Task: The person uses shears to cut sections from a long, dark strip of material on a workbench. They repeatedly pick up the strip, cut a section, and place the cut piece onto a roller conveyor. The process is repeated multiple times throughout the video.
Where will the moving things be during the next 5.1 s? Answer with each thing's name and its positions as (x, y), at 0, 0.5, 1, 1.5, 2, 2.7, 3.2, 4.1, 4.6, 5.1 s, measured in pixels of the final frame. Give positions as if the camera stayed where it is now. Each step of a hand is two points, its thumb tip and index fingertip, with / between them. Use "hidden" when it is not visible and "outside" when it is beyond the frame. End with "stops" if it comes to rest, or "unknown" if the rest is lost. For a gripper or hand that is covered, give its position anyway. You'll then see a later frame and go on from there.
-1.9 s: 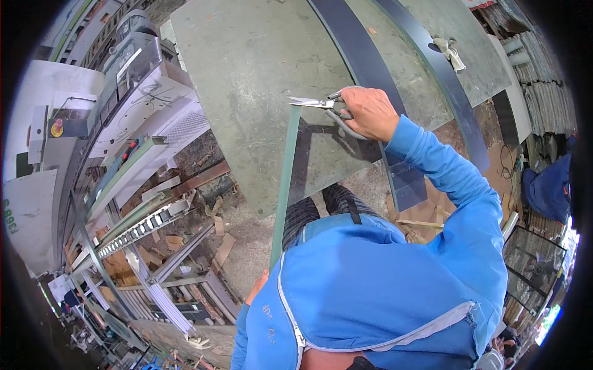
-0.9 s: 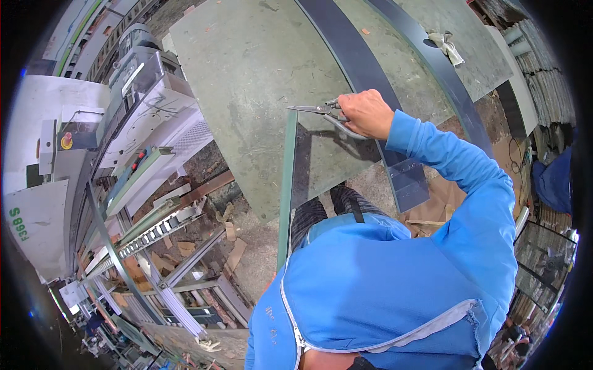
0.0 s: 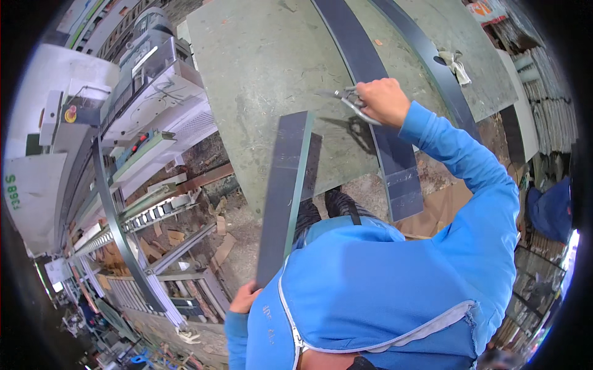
metal shears: (347, 98) (322, 107) (321, 108) (325, 105) (393, 185) (424, 155) (427, 148) (299, 50) (317, 86) (330, 111)
long dark strip with green edge: (285, 192) (281, 197) (282, 198) (281, 193) (296, 240) (373, 73) (371, 59) (378, 86) stops
long dark strip with green edge: (111, 217) (111, 217) (111, 217) (111, 217) (111, 217) (111, 217) (129, 188) (231, 174) (294, 183) (290, 193)
left hand: (268, 290)/(265, 284) (265, 299)/(259, 298) (266, 296)/(261, 297) (262, 294)/(258, 293) (249, 284)/(238, 266) (375, 43)/(368, 28) (113, 179)/(115, 187) (201, 237)/(215, 245) (263, 279)/(265, 281) (273, 288)/(273, 289)
right hand: (363, 103)/(367, 96) (341, 113)/(346, 102) (341, 118)/(346, 106) (350, 106)/(350, 100) (407, 187)/(411, 167) (411, 157)/(419, 164) (413, 146)/(421, 149) (282, 68)/(287, 68) (305, 103)/(317, 104) (342, 119)/(349, 108)

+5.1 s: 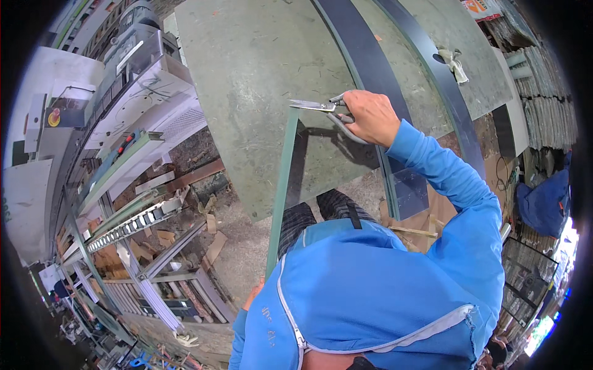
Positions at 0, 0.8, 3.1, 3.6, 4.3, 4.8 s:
metal shears: (331, 108) (332, 108) (345, 68) (499, 166) (440, 228) (432, 180)
long dark strip with green edge: (283, 190) (279, 185) (270, 189) (321, 199) (371, 77) (367, 72)
left hand: (269, 288)/(269, 289) (270, 287)/(268, 285) (251, 310)/(241, 310) (249, 234)/(224, 211) (378, 53)/(375, 42) (373, 178)/(365, 188)
right hand: (343, 117)/(351, 105) (351, 114)/(357, 107) (357, 88)/(362, 80) (480, 178)/(475, 170) (431, 222)/(429, 224) (422, 182)/(416, 182)

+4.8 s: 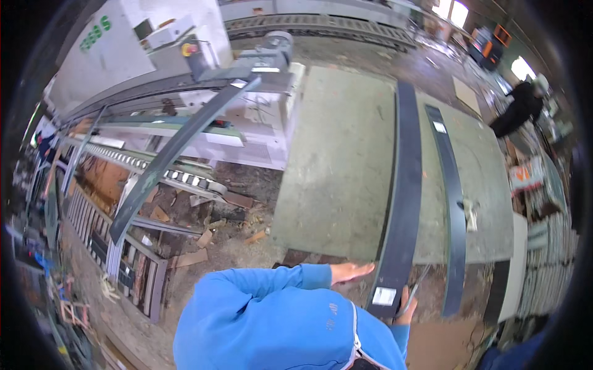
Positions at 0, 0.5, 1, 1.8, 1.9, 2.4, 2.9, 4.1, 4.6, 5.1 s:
metal shears: (413, 291) (348, 306) (317, 318) (186, 338) (173, 343) (111, 289) (116, 243) (117, 244) (112, 238) (120, 249)
long dark strip with green edge: hidden (352, 226) (285, 322) (178, 353) (167, 354) (118, 306) (125, 259) (127, 256) (122, 244) (119, 248)
long dark strip with green edge: hidden (356, 220) (304, 303) (195, 347) (183, 351) (127, 305) (131, 259) (129, 257) (123, 246) (119, 250)
long dark strip with green edge: (405, 194) (351, 215) (298, 300) (190, 345) (179, 348) (125, 302) (131, 256) (130, 248) (121, 237) (121, 245)
left hand: (372, 264)/(360, 274) (300, 294)/(305, 286) outside outside outside (134, 342)/(137, 347) (126, 285)/(130, 289) (129, 276)/(133, 276) (127, 259)/(129, 259) (138, 272)/(138, 272)
right hand: (405, 289)/(400, 290) (347, 297)/(332, 296) (314, 312)/(303, 305) (180, 333)/(180, 338) (165, 335)/(167, 340) (105, 289)/(112, 293) (112, 245)/(117, 246) (118, 251)/(122, 249) (111, 242)/(114, 241) (121, 252)/(124, 250)

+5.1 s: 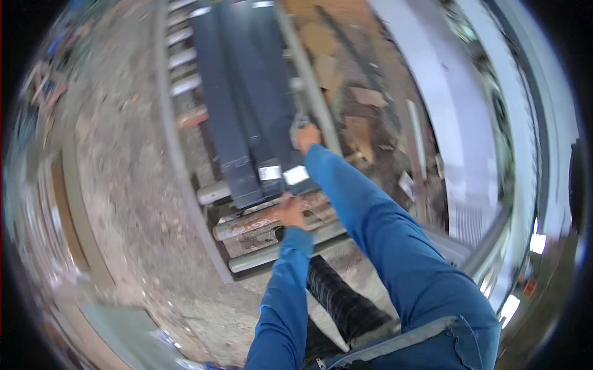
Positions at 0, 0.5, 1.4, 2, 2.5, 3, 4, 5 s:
metal shears: (299, 116) (405, 223) (477, 329) (465, 366) outside (471, 363) (472, 353) (474, 354)
long dark strip with green smudge: (509, 298) (509, 298) (496, 326) (498, 351) (469, 368) outside stops
long dark strip with white label: (556, 183) (556, 183) (498, 259) (497, 235) (492, 292) (448, 329) (429, 320) (450, 339)
left hand: (301, 201)/(293, 194) (271, 317)/(273, 300) (515, 269)/(511, 259) (521, 242)/(512, 237) (503, 307)/(496, 303) (453, 354)/(445, 357) (431, 365)/(424, 368) outside

